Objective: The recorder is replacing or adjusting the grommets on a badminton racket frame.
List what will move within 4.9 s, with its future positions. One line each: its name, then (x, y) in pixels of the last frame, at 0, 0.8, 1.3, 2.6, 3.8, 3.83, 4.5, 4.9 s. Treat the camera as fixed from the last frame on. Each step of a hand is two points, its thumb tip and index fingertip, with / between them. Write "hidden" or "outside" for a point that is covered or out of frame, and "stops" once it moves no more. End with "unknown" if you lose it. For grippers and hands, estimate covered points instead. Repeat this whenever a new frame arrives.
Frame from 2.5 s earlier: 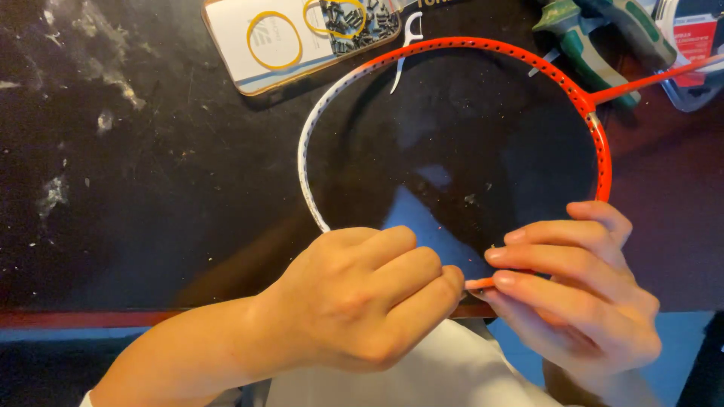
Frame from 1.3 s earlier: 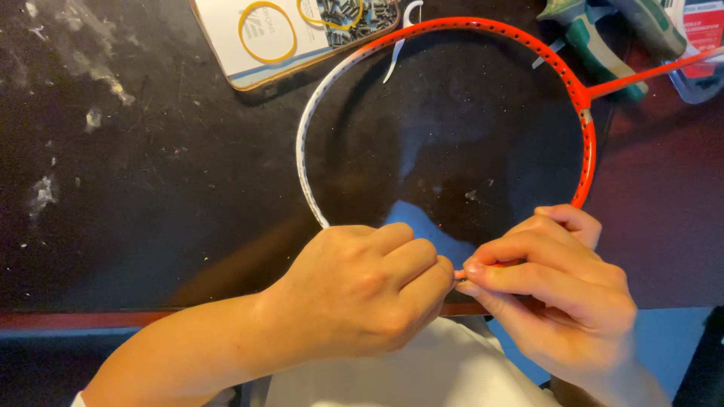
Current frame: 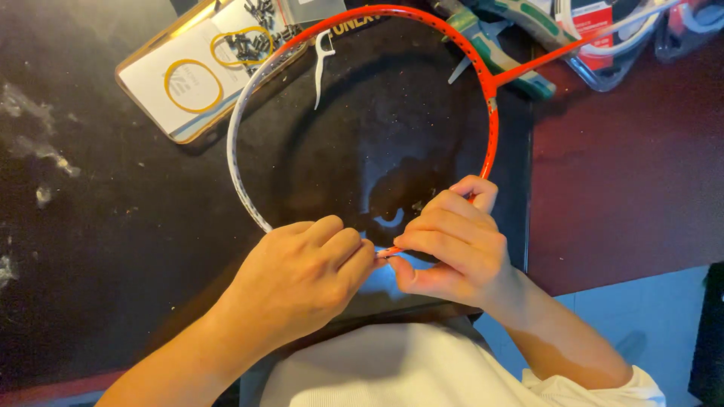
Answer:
red and white badminton racket: (491, 84) (493, 101) (535, 100) (479, 86) (468, 84) (467, 85) (464, 80) (456, 82)
white dental floss pick: (320, 68) (320, 68) (337, 110) (417, 267) (415, 266) (416, 268) (411, 264) (405, 264)
left hand: (375, 268)/(353, 267) (389, 273)/(346, 280) (390, 282)/(344, 284) (386, 263)/(351, 266) (384, 267)/(362, 260) (384, 267)/(363, 259) (387, 267)/(359, 268) (382, 265)/(355, 264)
right hand: (390, 254)/(402, 242) (389, 161)/(384, 135) (356, 106)/(356, 98) (427, 267)/(437, 256) (423, 269)/(434, 262) (424, 267)/(435, 262) (426, 264)/(429, 259) (425, 272)/(423, 263)

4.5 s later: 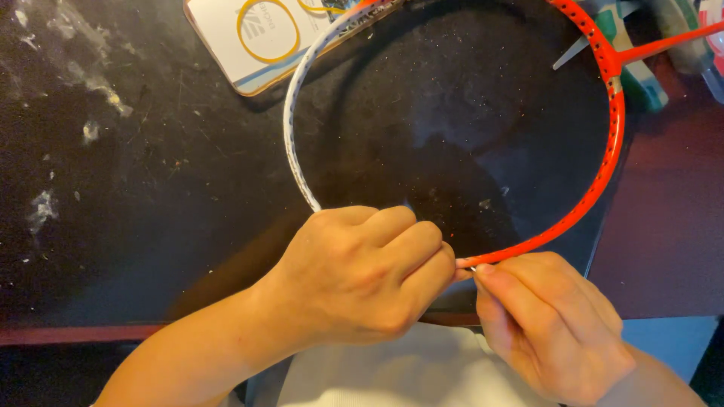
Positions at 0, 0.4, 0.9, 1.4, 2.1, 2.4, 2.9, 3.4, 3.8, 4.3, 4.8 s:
red and white badminton racket: (612, 61) (606, 62) (604, 61) (600, 62) (592, 80) (600, 77) (609, 72) (611, 67) (610, 65) (611, 65) (687, 49)
white dental floss pick: (475, 269) (472, 269) (481, 275) (475, 272) (514, 271) (528, 265) (516, 230) (512, 229) (507, 232) (514, 223) (435, 229)
left hand: (456, 272)/(422, 268) (453, 271)/(422, 265) (470, 273)/(417, 278) (462, 271)/(415, 278) (459, 269)/(406, 289) (461, 271)/(409, 281) (444, 266)/(412, 264) (430, 277)/(422, 261) (426, 282)/(421, 262) (438, 236)/(427, 154) (400, 240)/(397, 217)
right hand: (486, 269)/(497, 267) (486, 279)/(495, 273) (489, 288)/(511, 278) (486, 279)/(500, 271) (523, 274)/(549, 261) (535, 264)/(558, 256) (475, 261)/(500, 230) (470, 257)/(495, 234) (470, 261)/(490, 238) (475, 253)/(498, 231) (470, 229)/(488, 213)

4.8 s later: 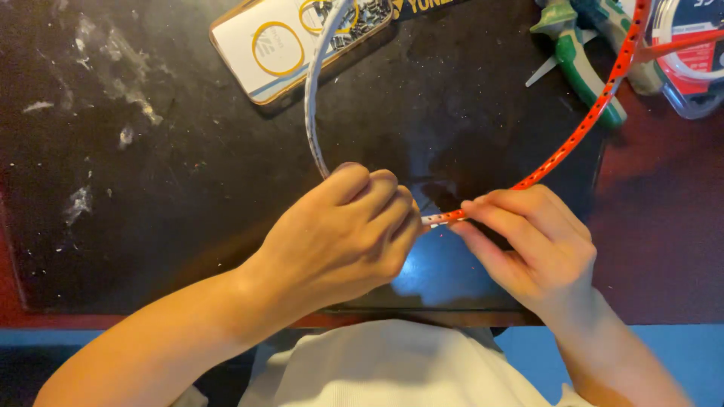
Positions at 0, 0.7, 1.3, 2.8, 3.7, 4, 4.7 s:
red and white badminton racket: (633, 54) (635, 36) (591, 47) (561, 65) (574, 32) (547, 32) (558, 258)
white dental floss pick: (443, 224) (443, 224) (443, 224) (443, 224) hidden hidden (663, 146)
left hand: (394, 227)/(391, 206) (384, 197)/(397, 178) (388, 198)/(401, 184) (387, 207)/(398, 191) (407, 208)/(393, 202) (437, 215)/(391, 202) (414, 149)/(359, 183)
right hand: (460, 222)/(475, 205) (439, 203)/(451, 175) (436, 207)/(440, 182) (436, 225)/(445, 191) (440, 269)/(426, 244) (474, 276)/(460, 263) (694, 199)/(716, 126)

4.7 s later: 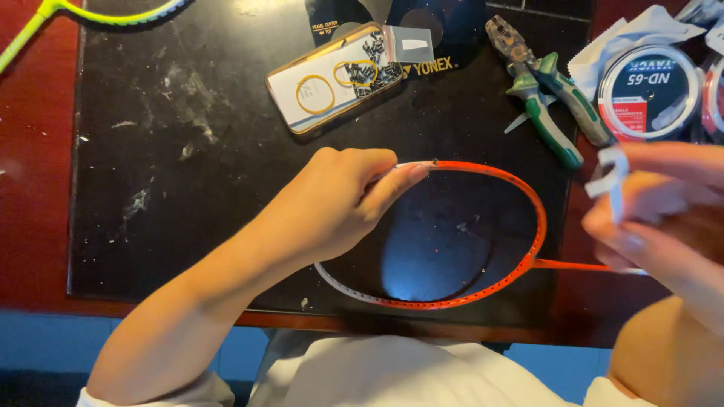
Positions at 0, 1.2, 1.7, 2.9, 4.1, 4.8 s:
red and white badminton racket: (532, 262) (479, 178) (470, 187) (471, 207) (481, 196) (476, 201)
white dental floss pick: (614, 190) (475, 117) (462, 116) (452, 114) (441, 100) (435, 143)
left hand: (419, 173)/(373, 200) (412, 153)/(385, 145) (419, 154)/(381, 163) (406, 151)/(394, 140) (393, 157)/(416, 133) (390, 165)/(417, 133)
right hand: (642, 232)/(649, 174) (449, 141)/(453, 124) (454, 139)/(447, 137) (442, 142)/(436, 146) (432, 99)/(432, 64) (465, 149)/(436, 135)

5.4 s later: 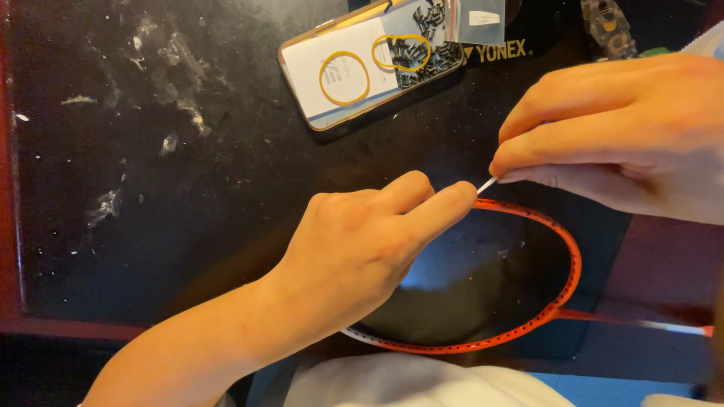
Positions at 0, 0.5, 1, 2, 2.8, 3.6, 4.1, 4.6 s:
red and white badminton racket: (557, 311) (564, 305) (569, 296) (569, 297) (594, 294) (585, 302) (578, 312) (600, 284)
white dental floss pick: (489, 184) (498, 176) (498, 166) (490, 173) (502, 169) (519, 163) (526, 182) (536, 160)
left hand: (424, 230)/(464, 198) (434, 227)/(471, 198) (435, 215)/(465, 195) (468, 191)/(467, 185) (481, 202)/(478, 192) (469, 215)/(475, 188) (468, 219)/(474, 200) (477, 224)/(476, 203)
right hand: (526, 180)/(504, 164) (507, 172)/(496, 156) (516, 151)/(500, 141) (520, 170)/(506, 152) (554, 145)/(546, 127) (483, 181)/(500, 169) (495, 202)/(503, 180) (507, 186)/(508, 172)

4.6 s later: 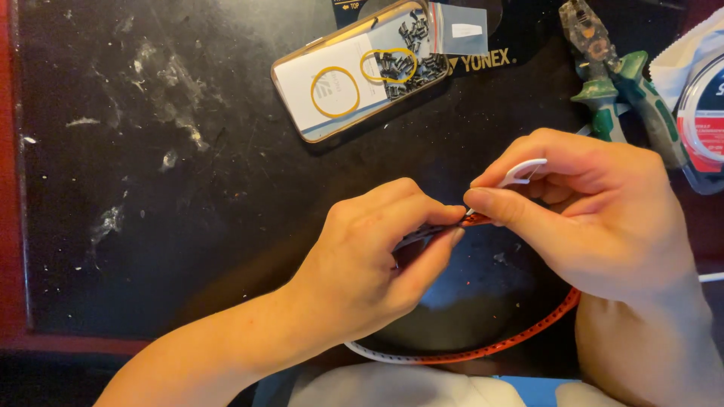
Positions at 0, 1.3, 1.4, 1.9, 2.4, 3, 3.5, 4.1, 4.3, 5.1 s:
red and white badminton racket: (572, 297) (565, 287) (565, 288) (564, 302) (563, 298) (567, 313) (551, 330) (560, 311) stops
white dental floss pick: (511, 177) (501, 215) (471, 220) (506, 217) (512, 212) (475, 237) (505, 222) (540, 204) (525, 167) (474, 167)
left hand: (456, 241)/(454, 221) (455, 227)/(448, 217) (454, 228)/(452, 218) (453, 227)/(449, 216) (430, 235)/(442, 216) (447, 253)/(455, 236) (445, 243)/(431, 235) (424, 192)/(413, 194) (418, 189)/(425, 173) (433, 199)/(434, 183)
right hand: (485, 203)/(485, 190) (496, 230)/(495, 209) (502, 232)/(499, 210) (506, 224)/(497, 196) (502, 220)/(491, 208) (511, 243)/(496, 209) (456, 237)/(462, 212) (512, 183)/(522, 180) (494, 155)/(500, 152) (480, 212)/(481, 181)

